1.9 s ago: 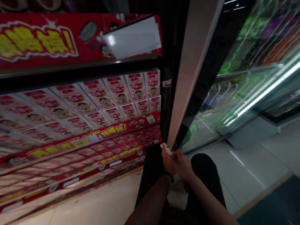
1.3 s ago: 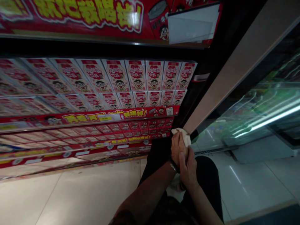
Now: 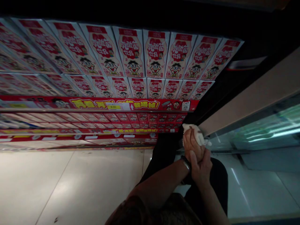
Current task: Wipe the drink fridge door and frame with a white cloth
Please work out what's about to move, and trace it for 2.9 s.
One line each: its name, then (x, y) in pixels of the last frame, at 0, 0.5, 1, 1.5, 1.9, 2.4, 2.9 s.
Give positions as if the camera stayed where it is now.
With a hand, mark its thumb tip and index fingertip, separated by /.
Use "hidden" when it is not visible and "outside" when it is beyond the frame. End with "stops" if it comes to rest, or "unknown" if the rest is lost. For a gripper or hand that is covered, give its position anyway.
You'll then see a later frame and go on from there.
white cloth with brown spots: (196, 134) (181, 143) (220, 120) (193, 140) (211, 156) (202, 191) (199, 182)
right hand: (191, 152)/(199, 147) (179, 153)/(182, 152) (203, 157)/(203, 149) (194, 161)/(192, 156) (209, 167)/(212, 156) (215, 177)/(208, 176) (207, 178)/(208, 174)

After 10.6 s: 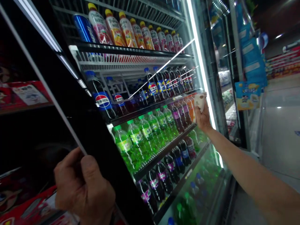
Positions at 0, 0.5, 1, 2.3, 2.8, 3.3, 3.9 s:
white cloth with brown spots: hidden hidden (187, 113) hidden hidden (199, 132) (145, 218)

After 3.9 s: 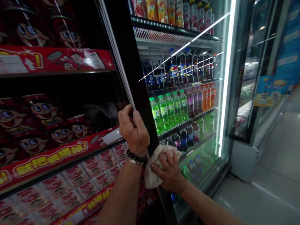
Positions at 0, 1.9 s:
white cloth with brown spots: (158, 164) (197, 140)
right hand: (157, 175)/(151, 164) (189, 148)/(202, 136)

